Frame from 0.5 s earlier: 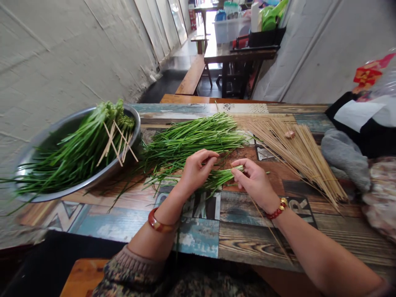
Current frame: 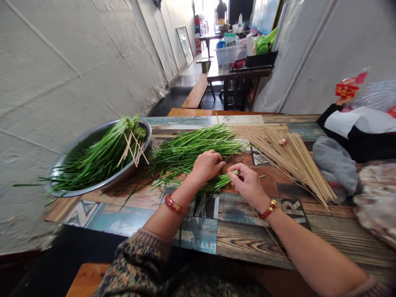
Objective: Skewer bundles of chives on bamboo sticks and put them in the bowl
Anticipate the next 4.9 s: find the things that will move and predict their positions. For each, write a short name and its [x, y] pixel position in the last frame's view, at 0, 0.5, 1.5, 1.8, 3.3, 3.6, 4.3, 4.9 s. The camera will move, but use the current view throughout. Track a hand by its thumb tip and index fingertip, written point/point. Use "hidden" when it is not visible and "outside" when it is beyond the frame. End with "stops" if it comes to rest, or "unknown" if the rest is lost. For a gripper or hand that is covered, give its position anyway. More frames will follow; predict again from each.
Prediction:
single green chive stalk: hidden hidden [206, 159] [214, 165] [217, 168] [216, 169] [219, 171] [220, 173]
left hand: [223, 163]/[221, 164] [231, 154]/[228, 153] [219, 156]/[218, 158] [227, 164]/[225, 166] [227, 169]/[225, 172] [227, 170]/[225, 173] [229, 171]/[226, 175] [229, 173]/[226, 177]
right hand: [228, 172]/[228, 173] [230, 172]/[229, 173] [229, 173]/[228, 171] [229, 172]/[227, 170] [229, 173]/[227, 171] [229, 174]/[229, 162] [228, 173]/[229, 169] [227, 173]/[228, 166]

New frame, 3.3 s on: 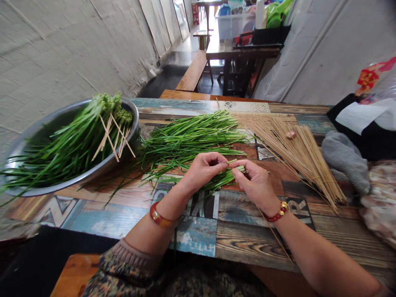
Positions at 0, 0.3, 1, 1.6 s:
right hand: [232, 170]/[230, 168] [232, 171]/[232, 157] [232, 170]/[232, 165] [231, 170]/[231, 162]

